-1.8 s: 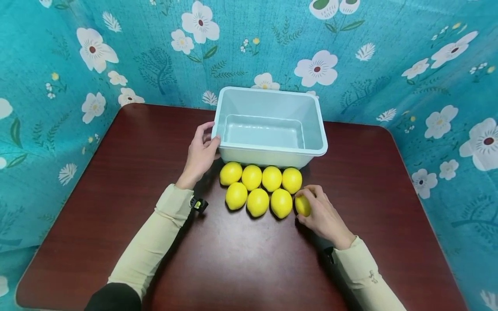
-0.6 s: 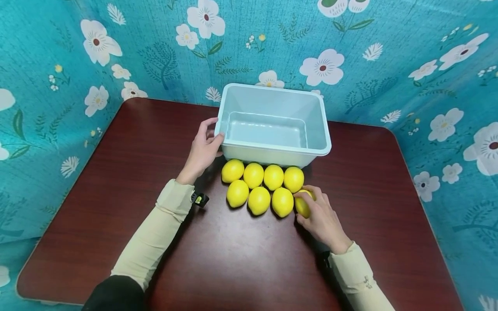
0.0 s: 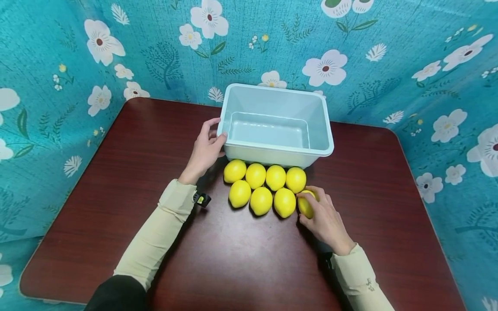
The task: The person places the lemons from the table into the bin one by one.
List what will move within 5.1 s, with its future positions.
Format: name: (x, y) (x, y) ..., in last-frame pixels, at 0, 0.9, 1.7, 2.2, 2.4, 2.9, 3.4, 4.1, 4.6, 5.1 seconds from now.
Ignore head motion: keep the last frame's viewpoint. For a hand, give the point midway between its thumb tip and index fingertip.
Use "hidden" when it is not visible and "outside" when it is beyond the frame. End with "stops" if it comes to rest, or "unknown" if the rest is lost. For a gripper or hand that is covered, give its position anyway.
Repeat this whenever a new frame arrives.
yellow lemon: (308, 204) (315, 199) (316, 194) (315, 190) (315, 188) (319, 183) (319, 177) (322, 166) (322, 161) (322, 158)
right hand: (304, 207) (311, 201) (313, 194) (311, 191) (311, 189) (315, 184) (317, 177) (318, 167) (319, 163) (319, 158)

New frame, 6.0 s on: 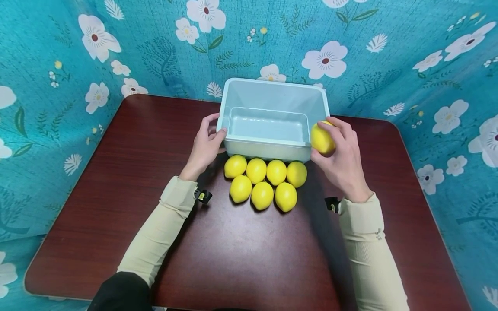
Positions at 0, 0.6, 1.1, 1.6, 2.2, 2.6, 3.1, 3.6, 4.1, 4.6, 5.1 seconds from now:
yellow lemon: (324, 138) (321, 129) (321, 129) (321, 129) (320, 128) (320, 129) (241, 132) stops
right hand: (320, 137) (319, 130) (318, 129) (318, 130) (319, 129) (319, 129) (319, 131) (319, 138) (320, 130) (320, 143) (318, 161)

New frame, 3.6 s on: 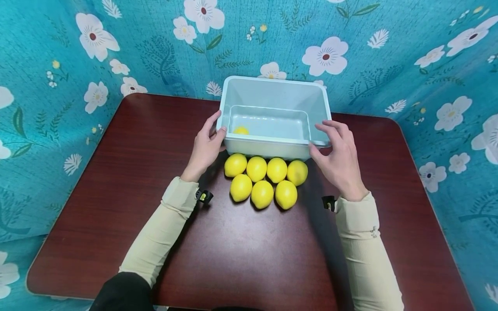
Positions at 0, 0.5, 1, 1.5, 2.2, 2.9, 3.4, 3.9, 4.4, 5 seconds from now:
yellow lemon: (297, 173) (297, 173) (297, 173) (297, 173) (297, 173) (298, 165) (298, 167) (306, 168) (309, 170) (308, 172)
right hand: (319, 136) (321, 128) (320, 141) (318, 158) (307, 163) (299, 161) (299, 163) (307, 166) (310, 170) (307, 171)

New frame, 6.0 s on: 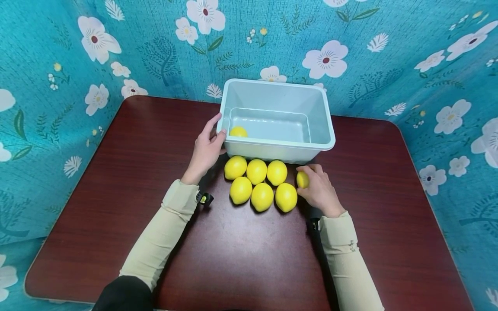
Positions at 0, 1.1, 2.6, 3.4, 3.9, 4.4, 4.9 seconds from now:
yellow lemon: (305, 179) (307, 178) (310, 173) (311, 172) (314, 171) (315, 170) (317, 169)
right hand: (304, 180) (304, 178) (309, 172) (310, 170) (313, 169) (314, 169) (316, 166)

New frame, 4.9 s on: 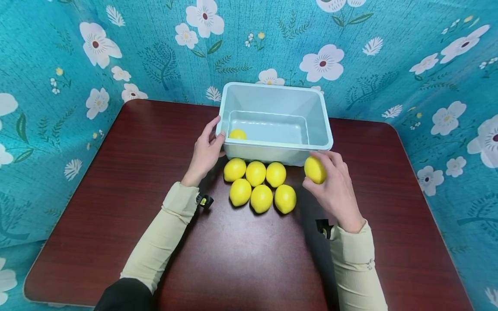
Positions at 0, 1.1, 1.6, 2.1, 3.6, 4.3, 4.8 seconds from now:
yellow lemon: (315, 169) (317, 162) (319, 156) (319, 152) (321, 136) (320, 133) (319, 132)
right hand: (314, 167) (315, 160) (318, 152) (318, 149) (320, 131) stops

